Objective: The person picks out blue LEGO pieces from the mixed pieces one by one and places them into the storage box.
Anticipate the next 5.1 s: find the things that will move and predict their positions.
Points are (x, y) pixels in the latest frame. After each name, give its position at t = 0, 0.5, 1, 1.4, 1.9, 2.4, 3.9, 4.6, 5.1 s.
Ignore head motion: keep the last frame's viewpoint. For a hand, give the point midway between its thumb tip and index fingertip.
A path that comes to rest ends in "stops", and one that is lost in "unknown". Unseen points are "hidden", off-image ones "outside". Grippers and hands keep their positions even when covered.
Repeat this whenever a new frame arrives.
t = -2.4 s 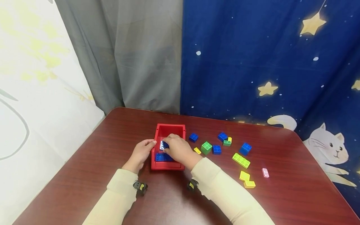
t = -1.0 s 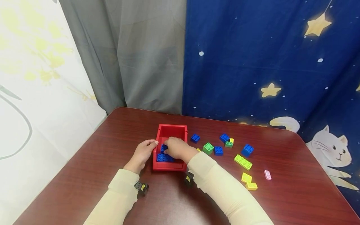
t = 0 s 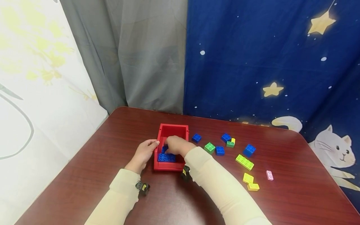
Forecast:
right hand: (161, 151) (160, 152) (160, 152) (159, 153) (160, 152) (162, 141) (193, 132) (215, 132) (234, 136)

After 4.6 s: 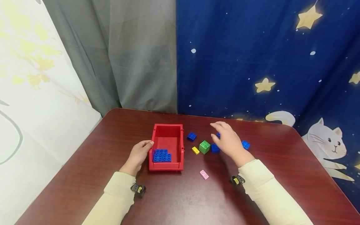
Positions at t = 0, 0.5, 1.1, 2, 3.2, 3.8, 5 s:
tall blue square LEGO brick: (245, 146) (245, 146) (245, 146) (243, 147) (243, 144) (239, 138) (216, 138)
right hand: (208, 130) (228, 133) (237, 139) (240, 144) (239, 144) (236, 136) (211, 137)

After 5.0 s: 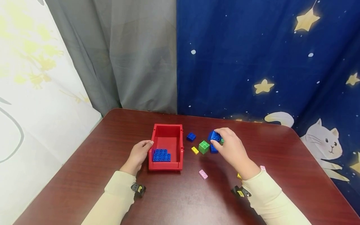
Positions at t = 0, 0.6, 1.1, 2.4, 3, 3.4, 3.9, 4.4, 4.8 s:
tall blue square LEGO brick: (215, 137) (200, 142) (187, 145) (175, 151) (174, 153) (174, 155) (174, 156) stops
right hand: (210, 137) (194, 142) (182, 146) (168, 153) (168, 154) (168, 156) (168, 157) stops

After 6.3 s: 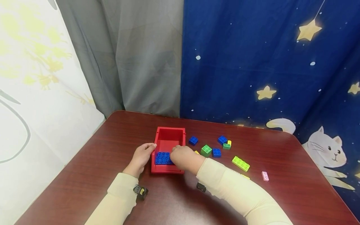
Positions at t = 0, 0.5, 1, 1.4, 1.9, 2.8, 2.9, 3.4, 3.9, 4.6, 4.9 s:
right hand: (171, 164) (171, 166) (170, 164) (168, 161) (172, 155) (198, 143) (200, 144) (206, 146) (209, 149) (211, 152) (211, 152)

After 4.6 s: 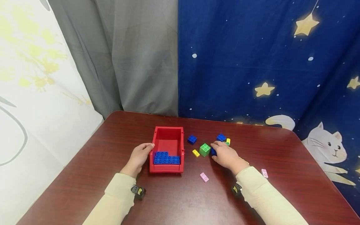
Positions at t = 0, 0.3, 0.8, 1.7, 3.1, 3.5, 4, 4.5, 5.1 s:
blue square LEGO brick: (214, 151) (214, 152) (214, 152) (214, 152) (208, 147) (204, 147) (196, 147) (186, 147) (175, 146)
right hand: (209, 151) (209, 151) (210, 151) (210, 152) (203, 146) (199, 147) (191, 148) (181, 147) (169, 148)

